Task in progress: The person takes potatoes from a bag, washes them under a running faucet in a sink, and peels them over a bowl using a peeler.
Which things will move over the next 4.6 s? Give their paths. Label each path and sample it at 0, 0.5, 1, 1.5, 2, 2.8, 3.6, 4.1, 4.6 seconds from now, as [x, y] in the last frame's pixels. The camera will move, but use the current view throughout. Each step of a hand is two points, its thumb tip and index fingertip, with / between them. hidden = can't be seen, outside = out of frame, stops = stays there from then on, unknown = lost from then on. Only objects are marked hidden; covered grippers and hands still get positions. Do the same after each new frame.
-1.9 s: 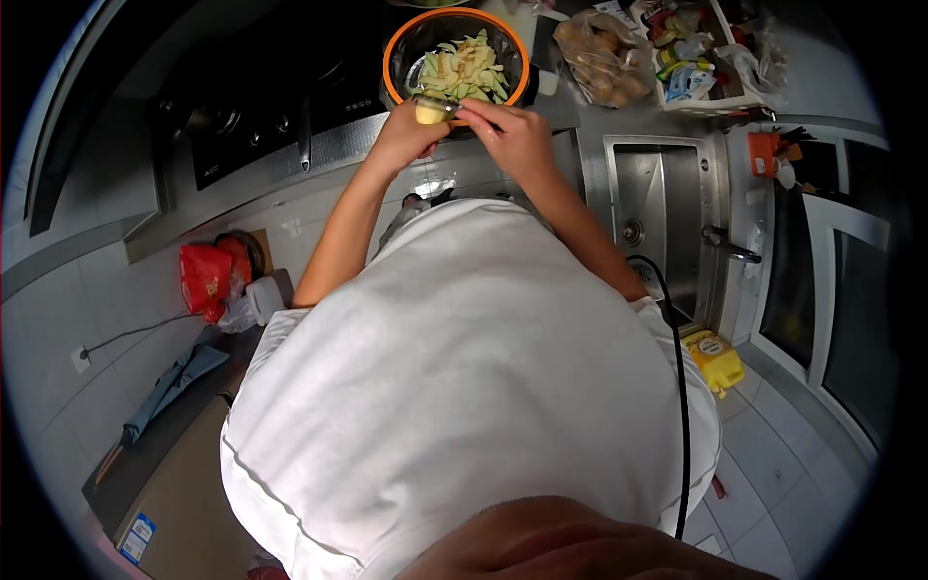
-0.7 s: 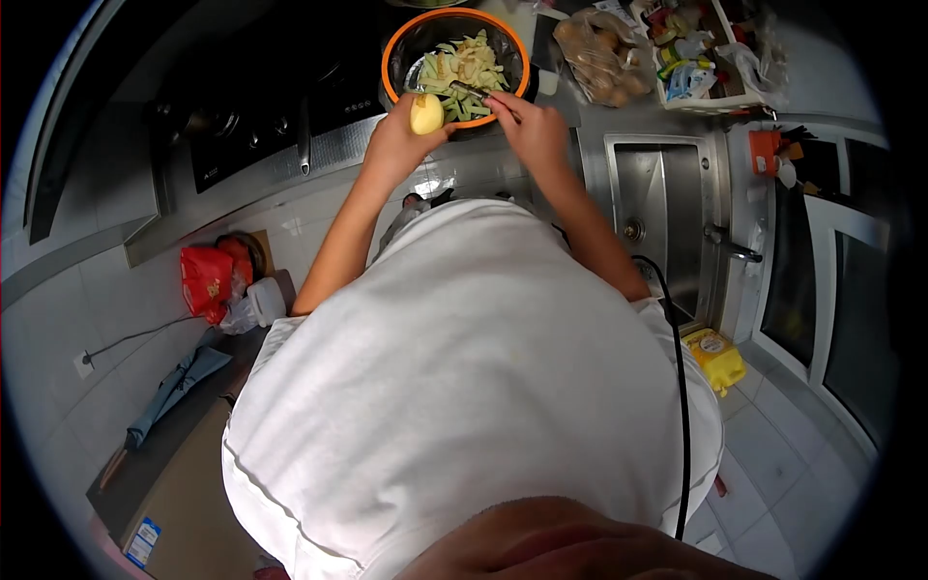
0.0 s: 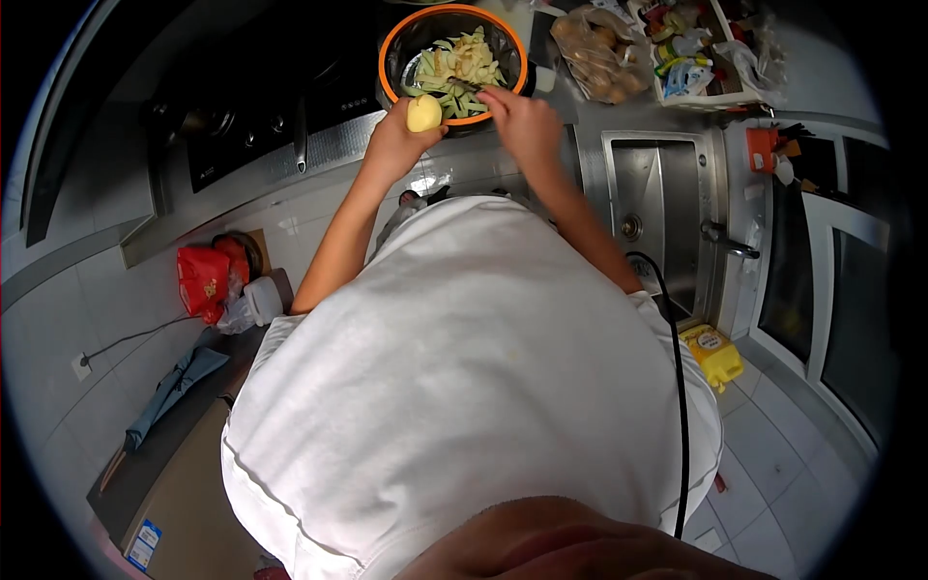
small peeled potato: [423, 113] [422, 111] [415, 109] [417, 109] [407, 105] [375, 91] outside hidden hidden
metal peeler: [470, 87] [445, 106] [431, 105] [429, 107] [437, 95] [454, 84] [641, 55] [637, 49] [675, 65]
plastic bag of potatoes: [600, 54] [600, 54] [600, 54] [600, 54] [600, 54] [600, 54] [600, 54] [615, 40] [625, 45]
left hand: [446, 128]/[427, 108] [446, 122]/[433, 114] [436, 117]/[420, 104] [443, 120]/[422, 106] [440, 118]/[426, 108] [406, 115]/[410, 93] outside [508, 37]/[499, 27] [626, 39]/[622, 45]
right hand: [476, 102]/[484, 95] [458, 114]/[464, 102] [451, 119]/[456, 107] [447, 122]/[453, 109] [456, 113]/[460, 104] [467, 104]/[475, 99] [628, 63]/[627, 63] [611, 52]/[630, 56] [669, 68]/[659, 68]

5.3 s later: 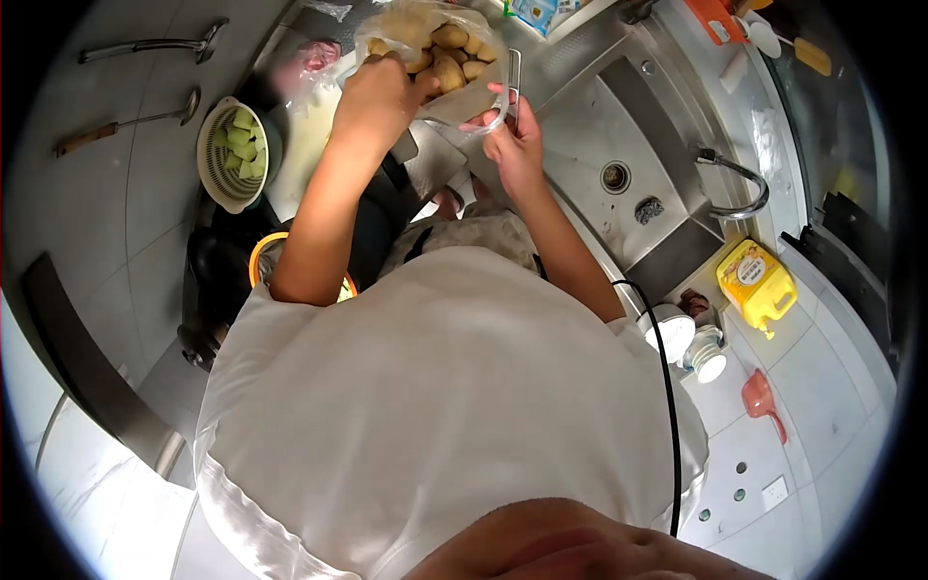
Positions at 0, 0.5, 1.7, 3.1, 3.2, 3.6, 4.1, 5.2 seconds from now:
larger potato: hidden hidden [646, 201] [668, 189] [669, 189] [669, 190] [670, 202] [665, 200]
metal peeler: [513, 83] [521, 105] hidden [689, 203] [691, 207] stops
left hand: [440, 81]/[403, 87] [464, 81]/[485, 70] [654, 189]/[659, 197] [675, 179]/[668, 168] [676, 178]/[671, 173] [686, 193]/[680, 180] [686, 187]/[685, 196] [680, 184]/[678, 192]
right hand: [491, 111]/[491, 88] [496, 130]/[500, 107] [694, 160]/[701, 150] [679, 201]/[679, 193] [683, 205]/[683, 198] [681, 206]/[681, 200] stops

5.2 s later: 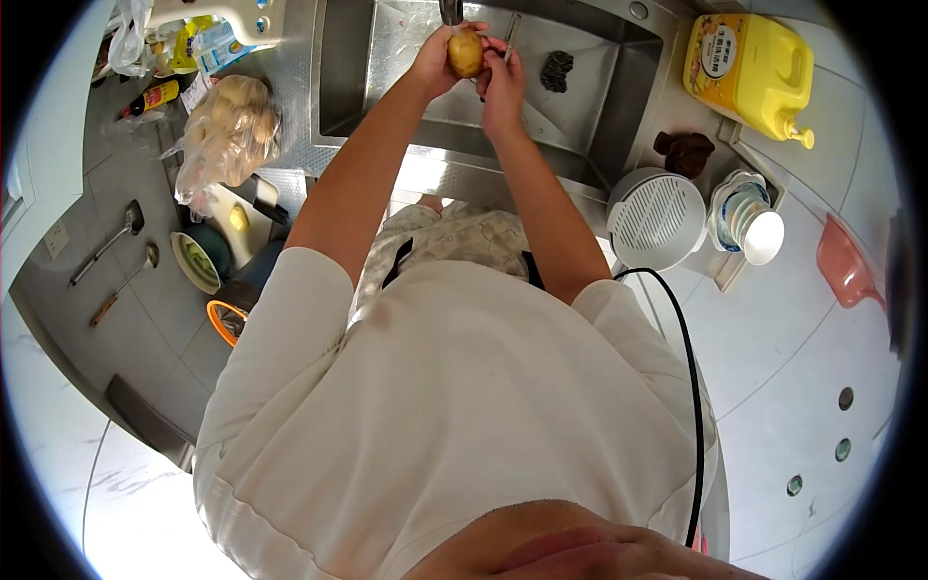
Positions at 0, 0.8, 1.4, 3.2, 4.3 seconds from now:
larger potato: [465, 54] [480, 34] [483, 32] [456, 56] hidden
metal peeler: [510, 41] [505, 39] [505, 35] hidden [509, 84]
left hand: [464, 22]/[481, 31] [476, 11]/[484, 17] [489, 29]/[487, 8] [456, 29]/[462, 27] [446, 76]/[451, 47]
right hand: [490, 51]/[487, 43] [474, 46]/[481, 48] [510, 42]/[484, 50] outside [510, 98]/[508, 92]

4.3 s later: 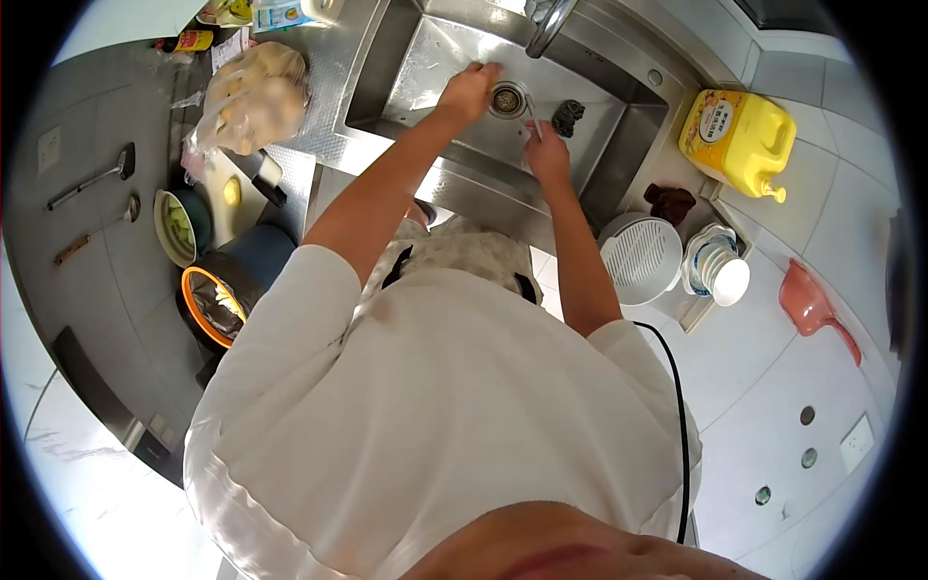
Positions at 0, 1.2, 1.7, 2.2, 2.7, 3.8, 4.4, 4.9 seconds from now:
larger potato: hidden [216, 343] [219, 362] stops
metal peeler: [534, 119] [212, 354] [206, 318] [207, 336] [213, 352] [205, 321] [201, 310] [206, 326]
left hand: [485, 98]/[495, 74] [225, 347]/[206, 326] [227, 363]/[216, 348] [228, 360]/[220, 348] stops
right hand: [532, 132]/[530, 126] [219, 355]/[219, 342] [210, 322]/[213, 309] [210, 337]/[212, 325] [216, 351]/[217, 339] [210, 324]/[213, 311] [208, 313]/[210, 300] [214, 330]/[218, 318]

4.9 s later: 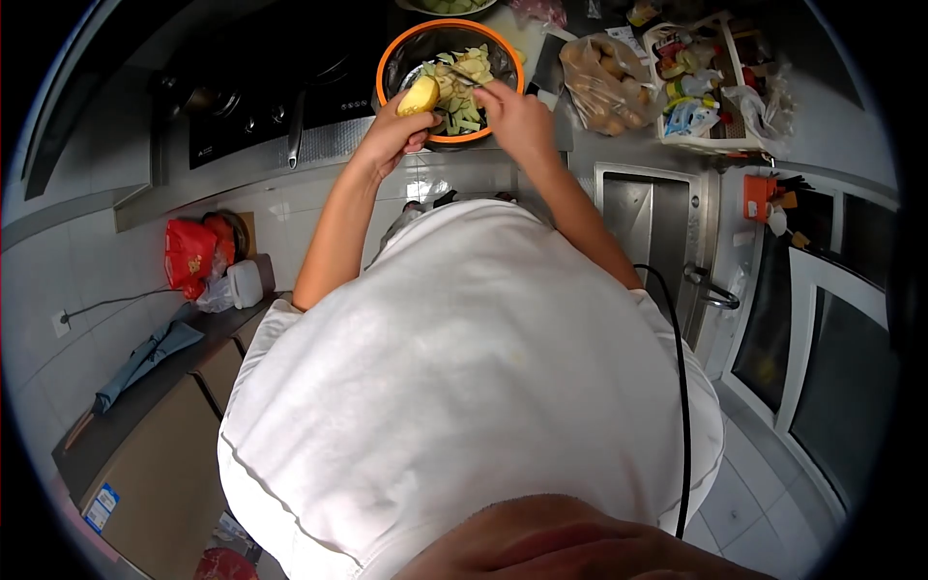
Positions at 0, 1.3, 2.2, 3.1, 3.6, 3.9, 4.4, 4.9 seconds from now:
metal peeler: [467, 80] [474, 84] [449, 98] [474, 93] [484, 87] [442, 106] [469, 96] [485, 83]
left hand: [437, 117]/[436, 104] [437, 125]/[430, 99] [436, 133]/[436, 125] [438, 112]/[431, 100] [441, 131]/[438, 114] [438, 128]/[434, 108] [443, 118]/[429, 101] [442, 128]/[432, 110]
right hand: [475, 99]/[482, 100] [485, 101]/[491, 108] [461, 115]/[475, 118] [484, 109]/[497, 122] [491, 100]/[498, 103] [466, 120]/[471, 124] [481, 113]/[489, 123] [492, 97]/[503, 106]

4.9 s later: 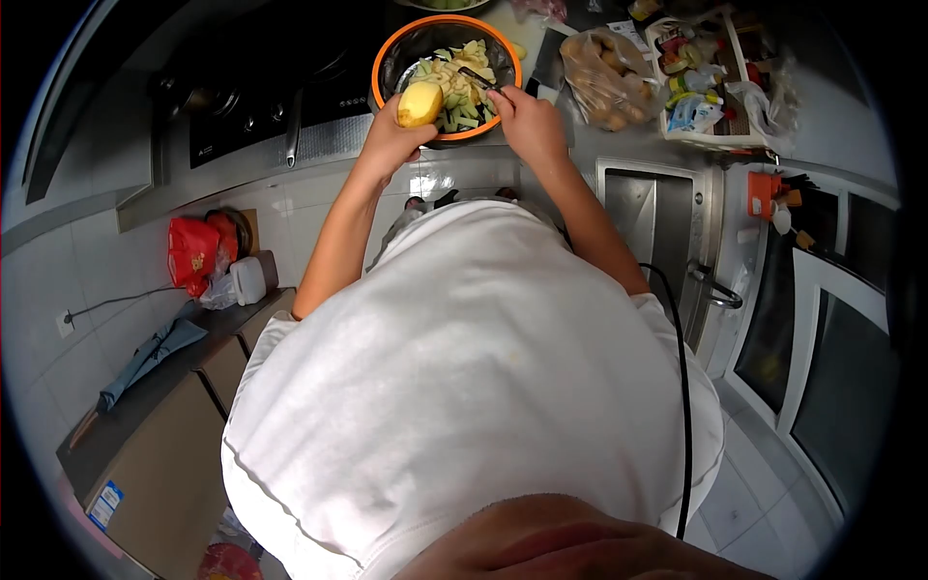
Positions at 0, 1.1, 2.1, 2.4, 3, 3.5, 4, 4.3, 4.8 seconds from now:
metal peeler: [481, 80] [442, 101] [470, 85] [451, 92] [465, 84] [469, 85] [443, 78] [456, 79] [465, 90]
left hand: [437, 126]/[427, 108] [436, 118]/[425, 100] [440, 129]/[436, 116] [434, 111]/[422, 103] [432, 123]/[427, 100] [432, 115]/[416, 93] [440, 99]/[421, 74] [429, 95]/[419, 83] [439, 123]/[424, 102]
right hand: [488, 94]/[500, 102] [459, 119]/[470, 124] [476, 102]/[492, 113] [467, 110]/[480, 121] [480, 102]/[497, 118] [479, 102]/[490, 118] [455, 105]/[449, 114] [470, 102]/[466, 109] [477, 102]/[488, 106]

